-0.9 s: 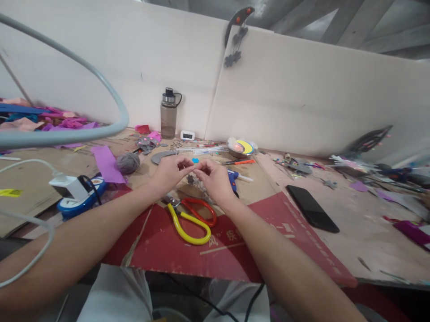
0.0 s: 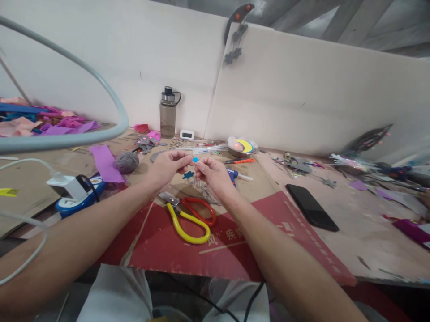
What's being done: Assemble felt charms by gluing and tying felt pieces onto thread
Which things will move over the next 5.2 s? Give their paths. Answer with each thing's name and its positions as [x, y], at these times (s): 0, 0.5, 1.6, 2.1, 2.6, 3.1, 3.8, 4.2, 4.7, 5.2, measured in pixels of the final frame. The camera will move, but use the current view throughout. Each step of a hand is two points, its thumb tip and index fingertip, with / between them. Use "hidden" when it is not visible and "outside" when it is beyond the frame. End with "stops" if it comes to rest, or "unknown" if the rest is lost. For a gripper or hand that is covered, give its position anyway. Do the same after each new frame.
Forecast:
blue and grey felt star: [188, 175] [190, 178] [186, 186] [186, 186] [186, 186] [185, 187] [191, 172] [196, 161] stops
left hand: [195, 158]/[191, 162] [200, 165]/[193, 168] [197, 162]/[198, 162] [200, 166]/[193, 167] [198, 157]/[192, 169] [188, 181]/[187, 175] [190, 161]/[191, 162] [190, 165]/[194, 166] [194, 155]/[192, 162] [196, 165]/[191, 168]
right hand: [195, 162]/[198, 168] [195, 165]/[197, 169] [200, 158]/[203, 162] [196, 161]/[196, 164] [205, 152]/[199, 159] [203, 168]/[199, 164] [200, 159]/[198, 165] [198, 161]/[200, 167] [202, 161]/[204, 165] [200, 164]/[199, 165]

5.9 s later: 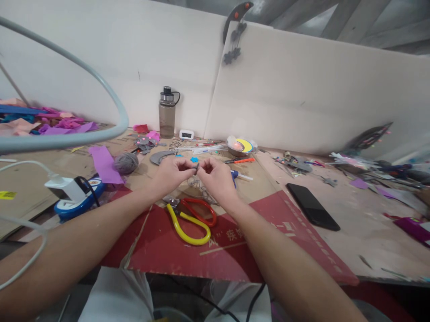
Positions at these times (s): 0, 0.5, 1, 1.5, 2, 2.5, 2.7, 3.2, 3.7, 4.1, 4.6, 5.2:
scissors with yellow and red handles: [185, 215] [185, 215] [185, 215] [179, 213] [180, 199] [186, 167] [216, 154] [201, 167] [197, 172] [198, 172] [197, 174] [195, 173]
blue and grey felt star: [197, 168] [196, 168] [195, 168] [175, 143] [151, 130] [155, 132] [148, 128] [173, 143] [171, 145] stops
left hand: [196, 171]/[197, 173] [195, 170]/[194, 174] [195, 168]/[194, 172] [175, 144]/[170, 144] [152, 132]/[148, 132] [153, 133]/[149, 133] [145, 129]/[143, 130] [171, 146]/[167, 145] [173, 147]/[171, 148] [174, 147]/[172, 147] [172, 149]/[170, 150] [172, 150]/[169, 151]
right hand: [201, 169]/[200, 171] [199, 169]/[200, 170] [198, 169]/[201, 170] [186, 225]/[182, 209] [185, 207]/[183, 196] [191, 183]/[184, 156] [203, 163]/[207, 143] [203, 171]/[198, 163] stops

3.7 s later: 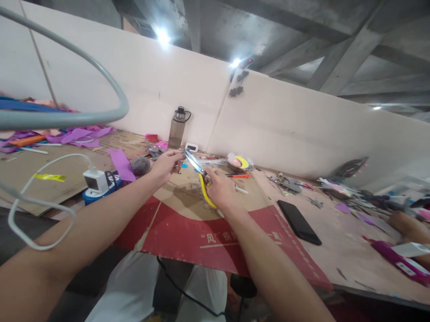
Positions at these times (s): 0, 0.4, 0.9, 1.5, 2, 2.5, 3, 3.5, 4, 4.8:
scissors with yellow and red handles: [202, 179] [203, 179] [202, 180] [200, 180] [201, 180] [210, 176] [222, 168] [230, 169] [218, 173] [229, 167]
blue and grey felt star: [183, 154] [184, 154] [183, 155] [182, 156] [183, 155] [185, 156] [192, 160] [198, 165] [202, 170] [195, 164]
left hand: [186, 156]/[184, 156] [186, 156]/[184, 155] [184, 157]/[182, 158] [184, 158]/[181, 158] [183, 158]/[180, 159] [184, 158]/[180, 157] [191, 162]/[187, 161] [198, 167]/[194, 165] [203, 167]/[200, 168] [196, 165]/[192, 166]
right hand: [207, 179]/[204, 173] [207, 179]/[205, 171] [206, 180]/[203, 174] [206, 182]/[203, 172] [208, 182]/[203, 171] [209, 178]/[205, 169] [210, 171]/[213, 159] [219, 162]/[222, 157] [205, 172]/[211, 162] [219, 162]/[222, 158]

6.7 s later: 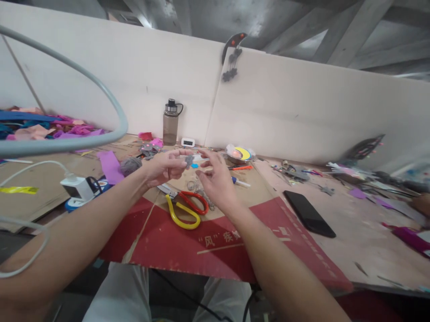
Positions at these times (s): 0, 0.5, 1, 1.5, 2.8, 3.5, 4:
scissors with yellow and red handles: [180, 204] [180, 204] [176, 216] [175, 209] stops
blue and grey felt star: [189, 161] [206, 159] [208, 159] [198, 164] [186, 179] stops
left hand: [189, 165]/[193, 154] [193, 163]/[190, 174] [204, 215]/[195, 220] [196, 168]/[195, 168] [185, 177]/[185, 174] [198, 178]/[194, 185] [171, 146]/[169, 152]
right hand: [200, 171]/[196, 149] [208, 162]/[209, 166] [208, 162]/[212, 166] [199, 167]/[201, 171] [200, 189]/[198, 194] [215, 158]/[216, 165] [225, 152]/[224, 143]

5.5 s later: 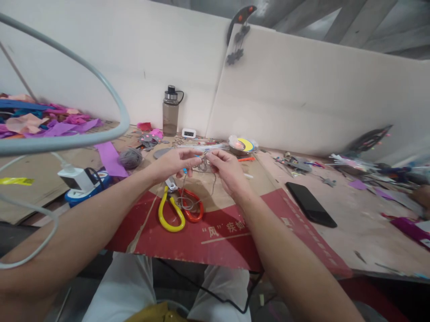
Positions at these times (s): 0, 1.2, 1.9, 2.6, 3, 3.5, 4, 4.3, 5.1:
length of grey thread: [199, 172] [184, 180] [192, 168] [204, 179] [200, 174] [211, 185] [211, 173] [212, 165] [208, 177]
left hand: [201, 160]/[203, 157] [187, 154]/[185, 158] [197, 152]/[194, 156] [171, 191]/[182, 178] [196, 153]/[191, 162] [191, 170]/[182, 174] [218, 177]/[216, 180] [206, 171]/[202, 178] [206, 170]/[204, 168]
right hand: [207, 154]/[210, 160] [240, 134]/[239, 138] [197, 161]/[195, 158] [260, 128]/[251, 133] [206, 161]/[208, 171] [233, 136]/[228, 146] [217, 146]/[214, 153] [245, 132]/[243, 140] [261, 127]/[256, 135]

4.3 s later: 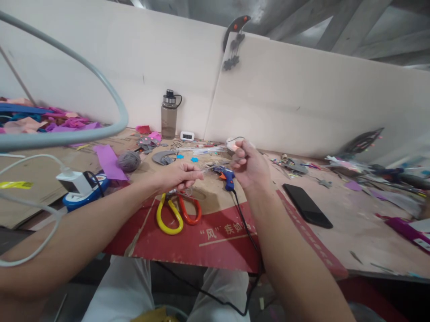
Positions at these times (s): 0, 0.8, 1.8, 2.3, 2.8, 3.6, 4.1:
length of grey thread: [210, 167] [206, 180] [198, 176] [194, 180] [198, 166] [139, 176] [150, 183]
left hand: [204, 174]/[200, 180] [204, 172]/[202, 171] [188, 153]/[189, 162] [198, 167]/[197, 178] [183, 144]/[186, 156] [104, 96]/[110, 106] [181, 143]/[186, 152]
right hand: [241, 136]/[239, 143] [256, 131]/[252, 138] [209, 190]/[209, 196] [197, 165]/[194, 164] [211, 156]/[210, 159] [233, 147]/[234, 154] [196, 191]/[208, 205]

